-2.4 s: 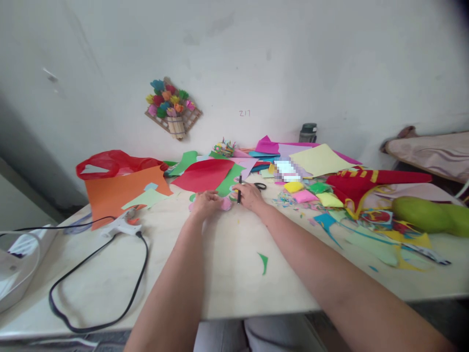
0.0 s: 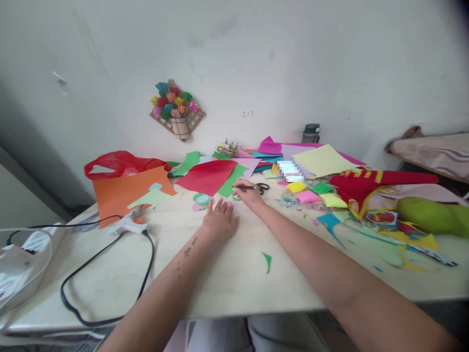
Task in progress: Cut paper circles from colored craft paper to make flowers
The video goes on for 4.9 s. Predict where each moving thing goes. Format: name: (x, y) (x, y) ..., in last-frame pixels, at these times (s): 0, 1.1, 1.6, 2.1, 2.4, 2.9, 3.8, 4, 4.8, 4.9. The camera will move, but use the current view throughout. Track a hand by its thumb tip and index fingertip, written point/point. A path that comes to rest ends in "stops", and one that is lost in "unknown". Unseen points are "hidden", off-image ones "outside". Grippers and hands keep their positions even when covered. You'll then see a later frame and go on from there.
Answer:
black marker pen: (245, 187) (239, 187) (237, 185) stops
right hand: (234, 186)/(232, 187) (228, 194)/(228, 195) stops

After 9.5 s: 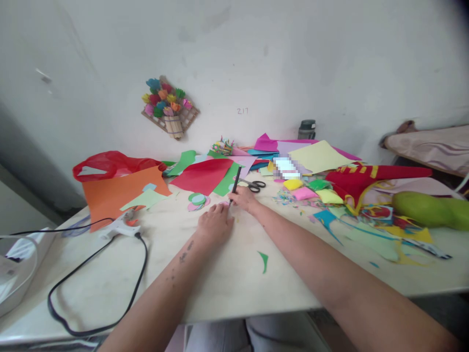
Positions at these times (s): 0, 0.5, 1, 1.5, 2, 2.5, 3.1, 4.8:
left hand: (233, 217)/(229, 207) (233, 217)/(229, 206) (233, 216)/(230, 206) (233, 216)/(230, 206) (233, 216)/(230, 207) (233, 217)/(230, 207) (233, 217)/(230, 207) (217, 214)/(218, 196)

